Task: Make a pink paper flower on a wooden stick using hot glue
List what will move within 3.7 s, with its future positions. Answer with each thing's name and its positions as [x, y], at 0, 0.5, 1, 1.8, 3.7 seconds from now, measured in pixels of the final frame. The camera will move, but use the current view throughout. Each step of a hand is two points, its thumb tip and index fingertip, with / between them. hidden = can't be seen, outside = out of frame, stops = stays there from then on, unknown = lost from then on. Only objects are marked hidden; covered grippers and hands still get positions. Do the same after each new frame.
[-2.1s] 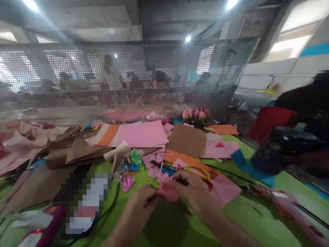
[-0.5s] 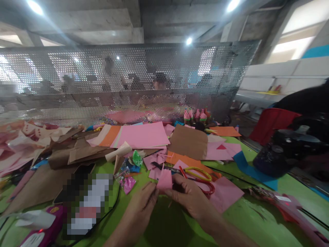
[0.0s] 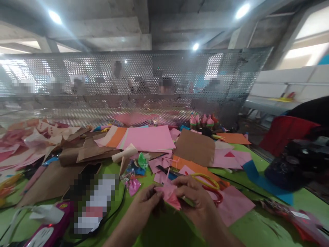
folded pink paper petal: [170, 195] [167, 205] [151, 194] [152, 203] [153, 197]
thin wooden stick: [172, 196] [164, 188] [171, 195] [179, 206] [175, 222]
left hand: [165, 190]/[165, 195] [164, 191]/[166, 194] [149, 180]/[147, 188] [151, 190]/[146, 198] [153, 190]/[149, 194]
right hand: [174, 198]/[171, 201] [169, 194]/[173, 200] [185, 205]/[183, 205] [183, 193]/[175, 191] outside

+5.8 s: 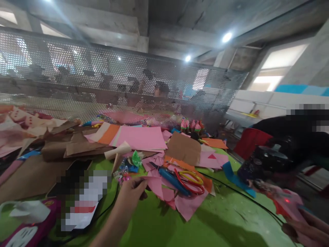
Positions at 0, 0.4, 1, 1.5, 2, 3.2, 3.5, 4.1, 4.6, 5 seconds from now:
pink hot glue gun: [237, 194] [209, 173] [176, 169] [181, 173] [175, 179] stops
folded pink paper petal: [155, 187] [154, 185] [162, 191] [153, 185] [153, 187] stops
left hand: [150, 180]/[150, 186] [151, 179]/[149, 187] [157, 185]/[157, 191] [147, 179]/[145, 186] [146, 182]/[144, 188] stops

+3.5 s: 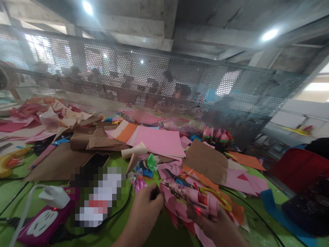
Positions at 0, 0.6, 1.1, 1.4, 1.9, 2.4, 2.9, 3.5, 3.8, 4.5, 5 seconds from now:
folded pink paper petal: [169, 202] [169, 203] [169, 203] [169, 204] [168, 203] [168, 200] [167, 200] [168, 200] [167, 199] [166, 197] [165, 195]
left hand: [160, 196]/[159, 202] [160, 194]/[160, 199] [160, 194]/[160, 200] [160, 195]/[159, 201] [161, 195]/[160, 201] [160, 193]/[159, 199] [160, 193]/[159, 199] [159, 193]/[159, 199] [159, 192]/[157, 198] [159, 191]/[157, 197] [158, 188]/[156, 196]
right hand: [183, 209]/[180, 199] [183, 210]/[178, 196] [185, 207]/[179, 193] [184, 208]/[177, 191] [185, 207]/[176, 191] [185, 206]/[176, 193] [185, 206]/[175, 193] [184, 208]/[175, 192] [184, 206]/[175, 192] [183, 205]/[176, 193] [184, 206]/[178, 197]

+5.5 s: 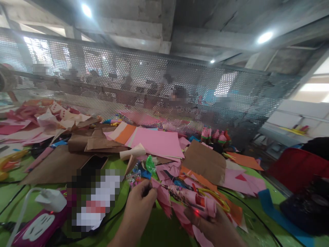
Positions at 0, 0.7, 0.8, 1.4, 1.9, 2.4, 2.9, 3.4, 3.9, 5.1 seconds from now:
folded pink paper petal: [163, 196] [162, 194] [162, 194] [163, 195] [160, 192] [160, 191] [160, 192] [158, 189] [161, 192] [163, 194]
right hand: [181, 207]/[178, 197] [183, 206]/[181, 204] [183, 206]/[181, 202] [183, 206]/[180, 199] [183, 209]/[184, 205] [184, 208]/[182, 196] [183, 205]/[184, 205] [185, 206]/[179, 193] [184, 207]/[183, 198] unknown

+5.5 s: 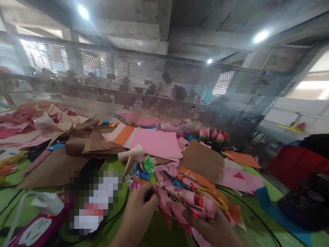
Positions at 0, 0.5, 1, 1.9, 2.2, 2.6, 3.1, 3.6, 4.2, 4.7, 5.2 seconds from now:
pink hot glue gun: [196, 203] [196, 204] [201, 202] outside outside stops
folded pink paper petal: [164, 202] [166, 205] [164, 202] [156, 196] [158, 195] [159, 193] [163, 197] [172, 207] stops
left hand: [156, 195]/[155, 201] [157, 198]/[156, 205] [156, 195]/[155, 201] [153, 190]/[149, 197] [154, 189]/[151, 198] [154, 187]/[151, 193] [158, 189]/[153, 199] [167, 198]/[166, 203] [170, 200]/[170, 206] stops
right hand: [179, 208]/[174, 204] [180, 208]/[173, 201] [182, 208]/[184, 211] outside outside [187, 214]/[184, 213] [192, 207]/[193, 206] [182, 199]/[181, 203] [178, 204]/[183, 205] [178, 203]/[184, 205] [179, 202]/[184, 205]

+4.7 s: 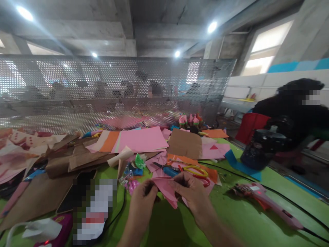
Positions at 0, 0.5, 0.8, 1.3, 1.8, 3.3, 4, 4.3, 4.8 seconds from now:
left hand: [161, 184]/[162, 186] [160, 185]/[162, 188] [160, 186]/[162, 186] [163, 185]/[162, 187] [164, 185]/[164, 186] [157, 181]/[156, 175] [158, 181]/[156, 181] stops

